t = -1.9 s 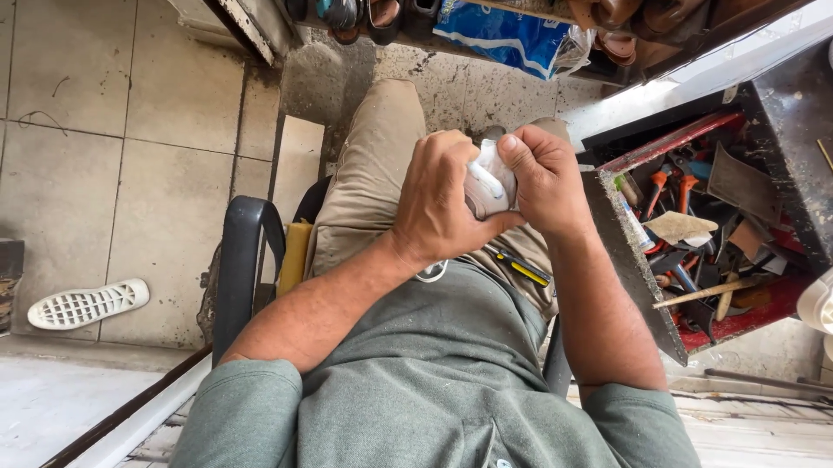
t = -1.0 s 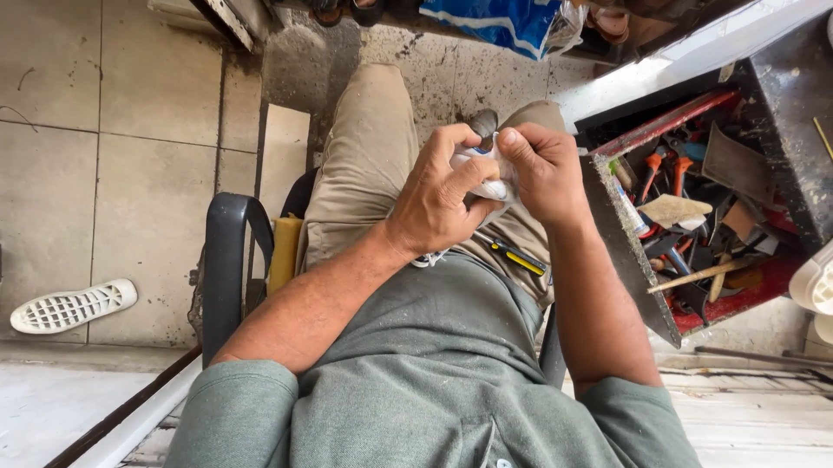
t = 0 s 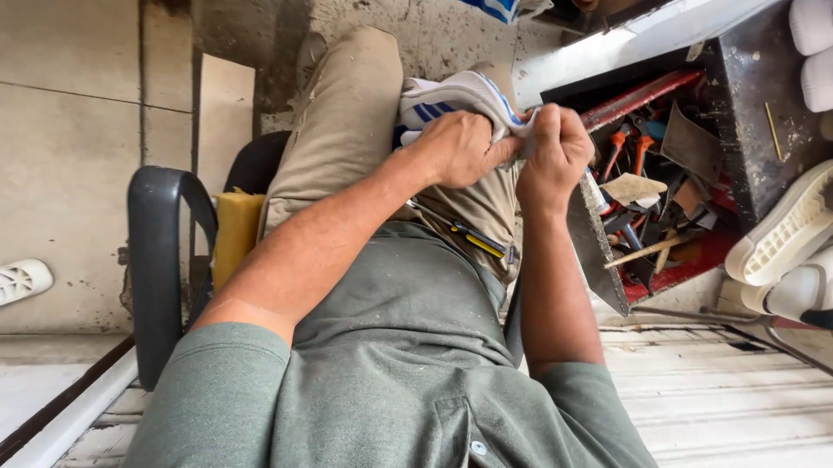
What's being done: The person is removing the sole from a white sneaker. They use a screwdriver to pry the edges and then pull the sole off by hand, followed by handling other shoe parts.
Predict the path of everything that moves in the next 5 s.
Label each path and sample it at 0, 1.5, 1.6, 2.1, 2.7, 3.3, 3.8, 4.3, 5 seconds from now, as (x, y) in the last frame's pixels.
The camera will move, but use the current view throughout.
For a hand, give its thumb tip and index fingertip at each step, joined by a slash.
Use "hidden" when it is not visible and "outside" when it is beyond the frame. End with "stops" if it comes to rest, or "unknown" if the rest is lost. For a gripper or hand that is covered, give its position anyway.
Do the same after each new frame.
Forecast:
white sneaker with blue stripes: (445, 109) (440, 100) (438, 103) (438, 101) (438, 137) (423, 146) (462, 115) (461, 96) (448, 94)
white sneaker sole with blue toe tip: (466, 91) (471, 75) (469, 77) (471, 79) (455, 133) (450, 147) (481, 112) (493, 73) (481, 76)
left hand: (527, 134)/(481, 161) (512, 124)/(481, 137) (511, 125)/(479, 143) (505, 129)/(473, 139) (467, 189)/(446, 194) (443, 228)/(440, 187) (514, 155)/(470, 172) (544, 122)/(509, 134) (521, 117)/(488, 127)
right hand: (552, 103)/(532, 117) (557, 13)/(541, 45) (554, 13)/(542, 49) (546, 12)/(538, 50) (483, 187)/(485, 181) (462, 229)/(460, 234) (521, 181)/(548, 174) (607, 61)/(587, 74) (553, 44)/(548, 71)

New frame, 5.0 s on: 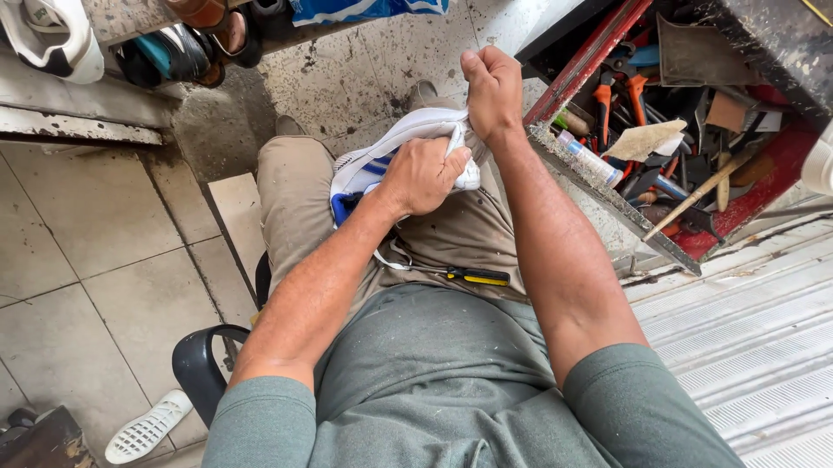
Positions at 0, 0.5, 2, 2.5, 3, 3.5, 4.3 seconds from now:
white sneaker with blue stripes: (387, 159) (387, 175) (399, 176) (400, 176) (404, 180) (422, 186) (415, 231)
white sneaker sole with blue toe tip: (410, 125) (406, 136) (413, 147) (410, 144) (421, 145) (454, 156) (398, 181)
left hand: (466, 149)/(442, 167) (456, 170)/(440, 184) (491, 173)/(466, 187) (468, 187)/(449, 205) (467, 194)/(449, 210) (484, 196)/(454, 227) (380, 208)/(365, 197)
right hand: (468, 52)/(477, 81) (455, 78)/(462, 87) (499, 77)/(498, 110) (486, 65)/(482, 99) (501, 98)/(505, 124) (462, 243)/(492, 202) (450, 210)/(421, 215)

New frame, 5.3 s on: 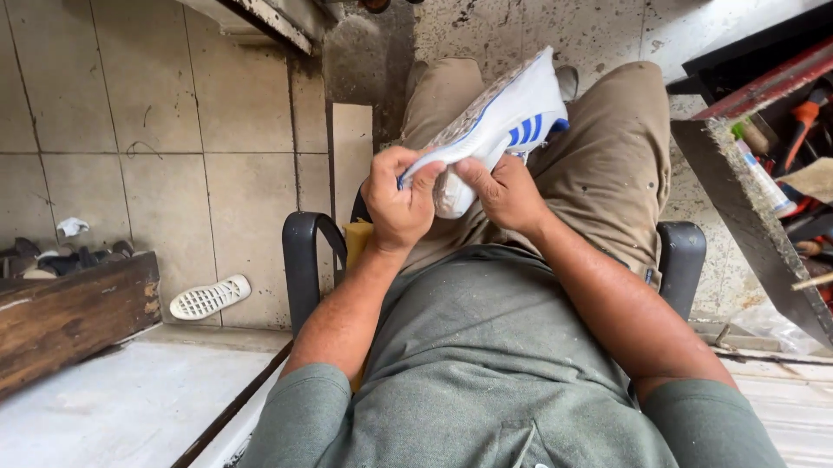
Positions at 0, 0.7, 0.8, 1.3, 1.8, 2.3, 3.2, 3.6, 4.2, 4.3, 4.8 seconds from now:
white sneaker with blue stripes: (505, 140) (506, 110) (511, 114) (508, 115) (495, 141) (511, 142) (525, 151) (507, 147) (466, 145) (470, 133) (552, 142)
white sneaker sole with blue toe tip: (482, 114) (489, 85) (493, 88) (457, 86) (476, 107) (481, 102) (513, 117) (501, 92) (451, 100) (450, 92) (504, 85)
left hand: (439, 162)/(416, 160) (471, 69)/(439, 88) (466, 45)/(441, 72) (430, 7)/(425, 49) (429, 103)/(437, 91) (465, 106)/(449, 93) (491, 106)/(488, 96) (497, 89)/(472, 80) (391, 127)/(381, 90) (382, 129)/(364, 95) (506, 58)/(504, 54)
right hand: (456, 155)/(457, 173) (458, 123)/(470, 143) (464, 129)/(473, 146) (462, 156)/(461, 155) (469, 212)/(512, 158) (479, 184)/(480, 178) (472, 202)/(432, 188) (509, 234)/(508, 225) outside outside (678, 213)/(771, 158)

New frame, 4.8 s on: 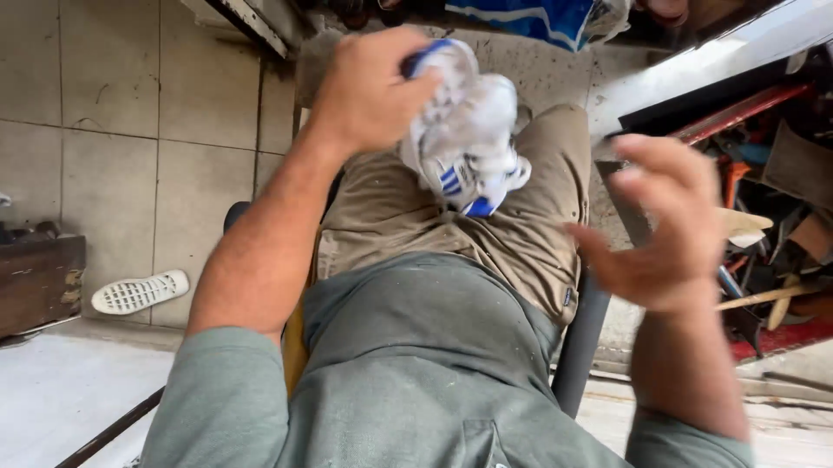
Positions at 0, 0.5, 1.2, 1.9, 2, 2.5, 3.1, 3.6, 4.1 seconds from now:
white sneaker with blue stripes: (475, 153) (470, 222) (482, 244) (481, 266) (483, 267) (469, 226) (483, 249) (492, 251) (522, 213)
white sneaker sole with blue toe tip: (436, 97) (463, 181) (501, 172) (498, 187) (496, 188) (506, 150) (484, 175) (499, 168) (535, 145)
left hand: (437, 73)/(439, 71) (544, 114)/(500, 126) (493, 167)/(491, 163) (486, 183)/(497, 174) (483, 185)/(493, 177) (522, 143)/(490, 121) (490, 141)/(467, 146) (504, 131)/(472, 134) (490, 126)/(500, 144)
right hand: (564, 219)/(622, 173) (479, 193)/(494, 176) (494, 217)/(503, 212) (500, 270)/(512, 264) (509, 275)/(515, 273) (491, 220)/(485, 204) (493, 273)/(481, 258) (510, 280)/(495, 270) (568, 181)/(556, 161)

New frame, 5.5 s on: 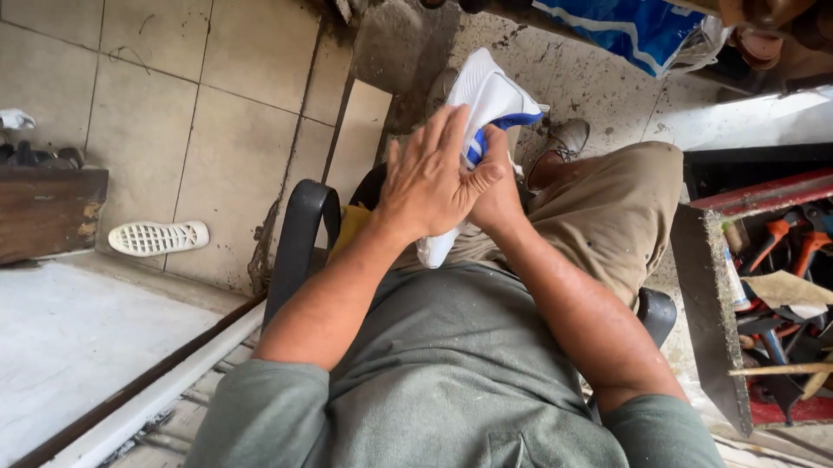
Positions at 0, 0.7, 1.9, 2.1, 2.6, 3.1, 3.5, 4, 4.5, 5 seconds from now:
white sneaker with blue stripes: (479, 146) (513, 193) (645, 160) (662, 213) (619, 271) (629, 92) (500, 172) (490, 177) (492, 179) (519, 259)
white sneaker sole with blue toe tip: (462, 117) (435, 134) (609, 77) (578, 148) (529, 204) (530, 59) (447, 147) (440, 154) (433, 145) (418, 125)
left hand: (500, 162)/(468, 103) (422, 59)/(422, 86) (665, 86)/(686, 57) (639, 106)/(704, 84) (568, 158)/(629, 140) (500, 73)/(537, 52) (423, 230)/(426, 189) (488, 149)/(438, 101) (432, 148)/(443, 123) (412, 91)/(383, 86)
right hand: (460, 150)/(476, 132) (495, 184)/(485, 169) (617, 156)/(615, 167) (641, 173)/(656, 176) (631, 345)/(611, 302) (720, 174)/(764, 156) (497, 185)/(480, 154) (485, 205)/(473, 178) (451, 225)/(444, 193) (507, 290)/(507, 271)

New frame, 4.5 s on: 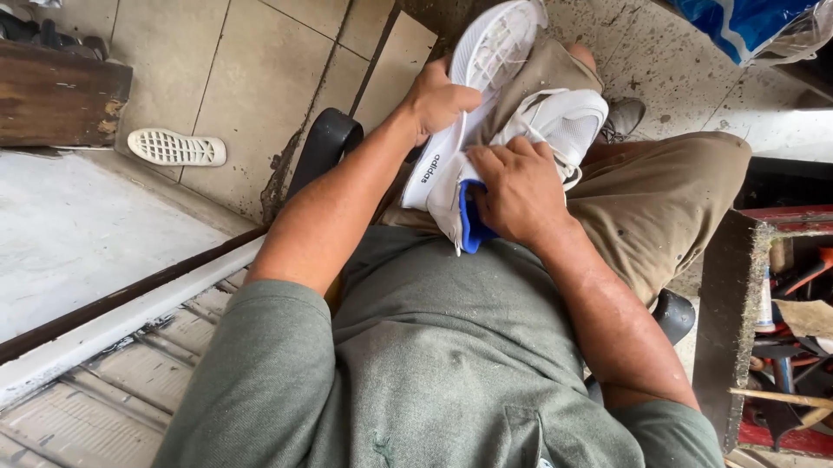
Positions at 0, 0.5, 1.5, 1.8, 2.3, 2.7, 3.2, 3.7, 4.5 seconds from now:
white sneaker with blue stripes: (527, 149) (537, 239) (540, 208) (635, 135) (653, 172) (623, 156) (618, 131) (603, 130) (664, 146)
white sneaker sole with blue toe tip: (471, 101) (459, 75) (148, 133) (173, 147) (173, 147) (173, 147) (173, 147) (173, 147) hidden
left hand: (470, 104)/(487, 77) (461, 34)/(430, 22) (111, 106)/(92, 118) (357, 90)/(346, 49) (677, 162)/(685, 99) (619, 165)/(646, 111) (593, 119)/(626, 72) (573, 107)/(608, 117) (649, 98)/(670, 78)
right hand: (473, 191)/(473, 155) (517, 268)/(521, 250) (579, 209)/(554, 188) (644, 182)/(677, 195) (666, 223)/(680, 220) (739, 167)/(763, 174) (657, 202)/(647, 168) (541, 232)/(561, 211) (606, 267)/(637, 244)

